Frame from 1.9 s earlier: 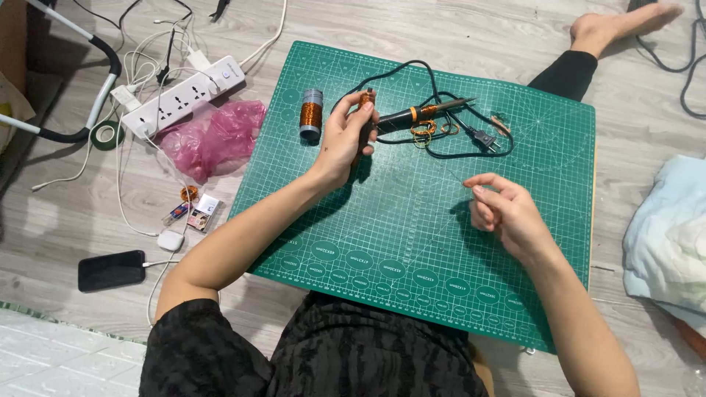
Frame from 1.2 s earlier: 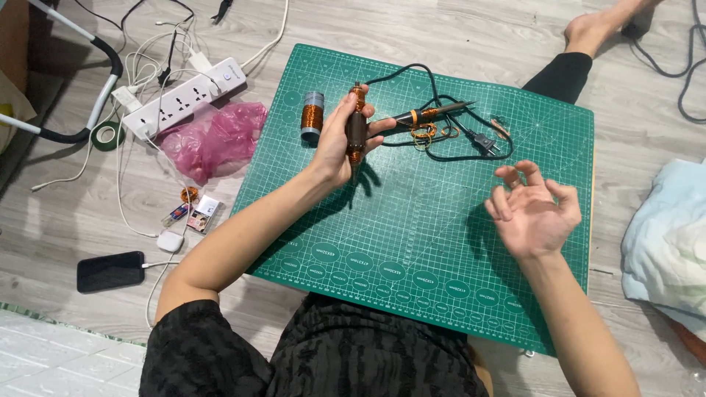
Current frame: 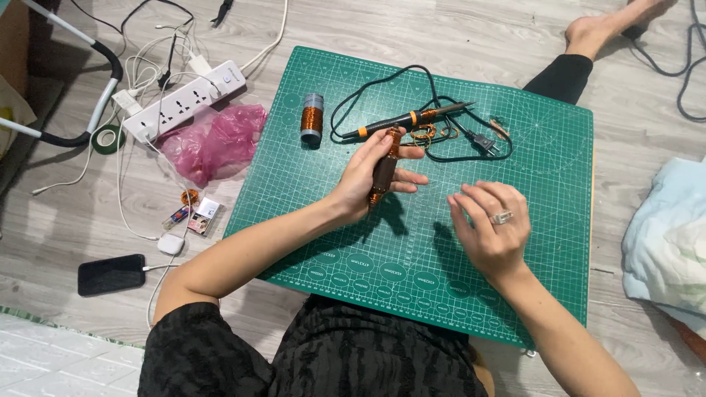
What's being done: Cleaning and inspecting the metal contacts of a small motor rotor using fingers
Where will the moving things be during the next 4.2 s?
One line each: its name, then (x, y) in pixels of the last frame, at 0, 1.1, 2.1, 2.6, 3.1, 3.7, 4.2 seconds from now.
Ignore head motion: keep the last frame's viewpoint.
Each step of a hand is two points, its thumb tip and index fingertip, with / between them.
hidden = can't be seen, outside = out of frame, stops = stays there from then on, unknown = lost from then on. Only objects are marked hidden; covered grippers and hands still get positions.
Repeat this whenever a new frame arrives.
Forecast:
left hand: (386, 137)/(402, 130) (397, 149)/(412, 137) (389, 144)/(393, 134) (389, 144)/(393, 134) (389, 144)/(393, 138) (394, 149)/(401, 148) (395, 141)/(403, 136)
right hand: (453, 191)/(455, 192) (461, 207)/(459, 198) (459, 199)/(457, 196) (458, 214)/(442, 212) (454, 205)/(456, 205) (451, 206)/(452, 205) (461, 199)/(453, 192)

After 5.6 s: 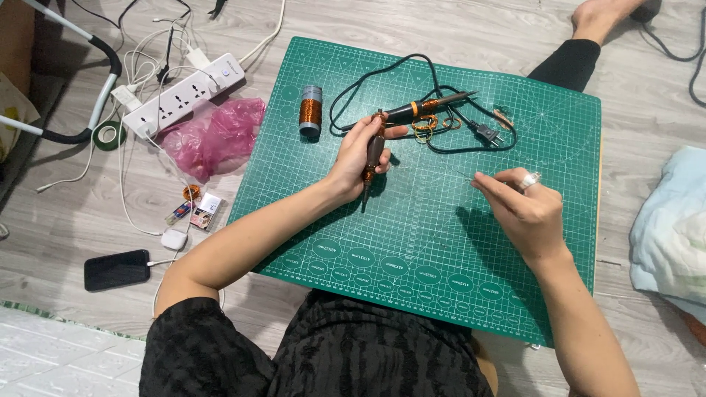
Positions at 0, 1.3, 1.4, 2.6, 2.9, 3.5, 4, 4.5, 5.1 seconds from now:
right hand: (485, 176)/(477, 178) (485, 191)/(469, 191) (486, 190)/(469, 187) (488, 184)/(470, 182) (495, 182)/(482, 184) (495, 182)/(472, 179) (479, 188)/(479, 192) (482, 199)/(482, 213) (477, 198)/(482, 207)

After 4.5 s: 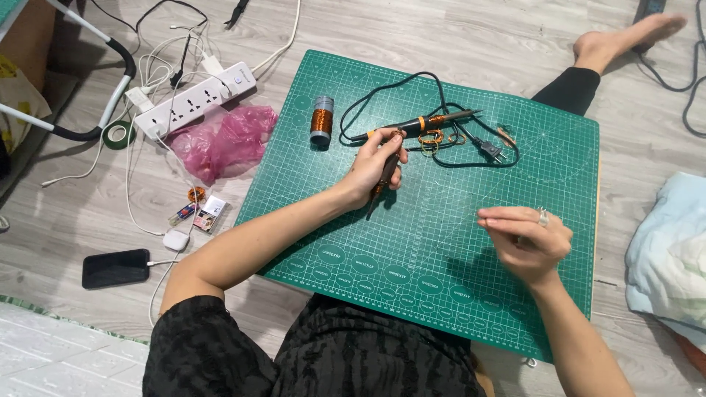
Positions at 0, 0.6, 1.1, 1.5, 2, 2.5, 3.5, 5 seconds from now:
dark rotor-like tool wound with copper wire: (388, 168) (389, 171) (390, 168) (392, 171) (386, 162) (386, 161) (385, 160) (371, 146)
left hand: (395, 135)/(402, 133) (396, 138)/(403, 135) (396, 139)/(406, 132) (399, 142)/(412, 137) (387, 131)/(400, 129) (390, 131)/(403, 131) (389, 128)/(398, 129) (370, 114)/(382, 113)
right hand: (487, 212)/(486, 225) (482, 211)/(487, 220) (493, 193)/(497, 191) (486, 201)/(483, 193) (481, 204)/(474, 223) (507, 183)/(506, 184) (499, 183)/(497, 180) (510, 187)/(510, 175)

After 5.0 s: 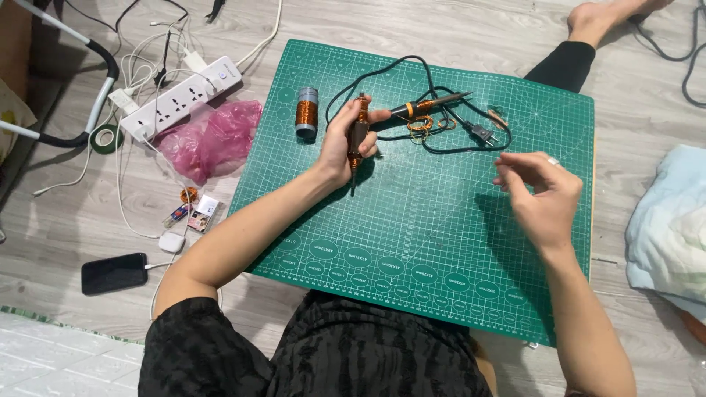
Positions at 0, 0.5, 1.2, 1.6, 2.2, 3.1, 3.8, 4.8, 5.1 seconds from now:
right hand: (502, 171)/(501, 158) (518, 166)/(502, 167) (519, 185)/(497, 198) (543, 171)/(537, 167) (596, 183)/(562, 160) (513, 163)/(522, 137) (565, 177)/(570, 199) (622, 153)/(609, 167) (631, 151)/(614, 144)

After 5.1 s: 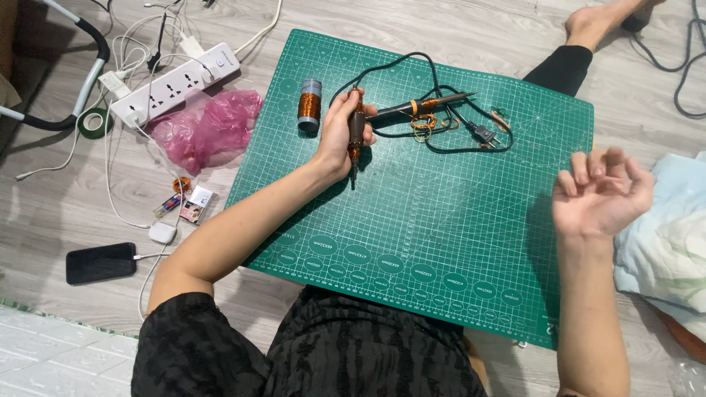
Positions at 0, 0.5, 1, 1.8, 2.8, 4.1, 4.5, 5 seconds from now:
dark rotor-like tool wound with copper wire: (356, 128) (359, 129) (360, 129) (362, 131) (387, 144) (419, 194) (418, 192) (412, 171)
left hand: (352, 94)/(363, 91) (356, 95)/(367, 94) (357, 94)/(366, 93) (361, 97)/(370, 96) (405, 141)/(412, 131) (434, 201)/(440, 196) (433, 200)/(439, 181) (427, 172)/(423, 162)
right hand: (634, 159)/(617, 152) (636, 164)/(638, 126) (661, 184)/(670, 136) (614, 166)/(675, 134) (515, 194)/(509, 193) (440, 171)/(441, 166) (442, 172)/(450, 171) (435, 179)/(430, 176)

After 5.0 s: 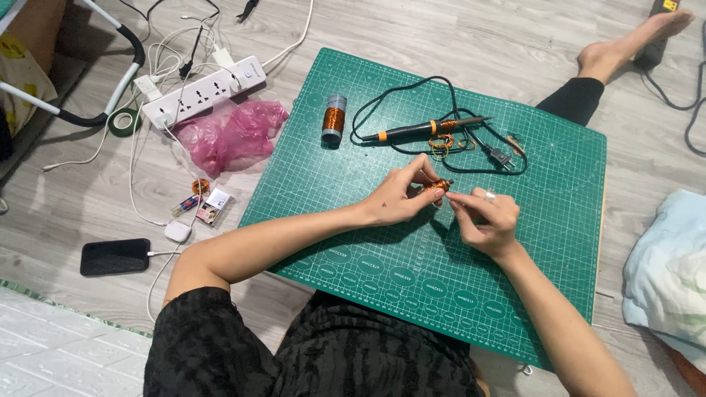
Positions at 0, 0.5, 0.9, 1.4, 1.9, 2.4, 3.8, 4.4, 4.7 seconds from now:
dark rotor-like tool wound with copper wire: (428, 189) (433, 196) (434, 215) (435, 214) (428, 189) (427, 189) (425, 186) (437, 229) (439, 227)
left hand: (443, 191)/(439, 181) (446, 200)/(445, 190) (447, 219)/(447, 214) (449, 219)/(446, 210) (437, 181)/(435, 177) (433, 180)/(435, 175) (432, 175)/(431, 171) (449, 232)/(451, 216) (450, 230)/(454, 211)
right hand: (450, 198)/(446, 195) (456, 200)/(449, 198) (450, 196)/(447, 195) (448, 198)/(477, 206) (454, 204)/(448, 202) (458, 201)/(445, 196) (456, 202)/(442, 200) (458, 196)/(457, 195) (460, 196)/(468, 195)

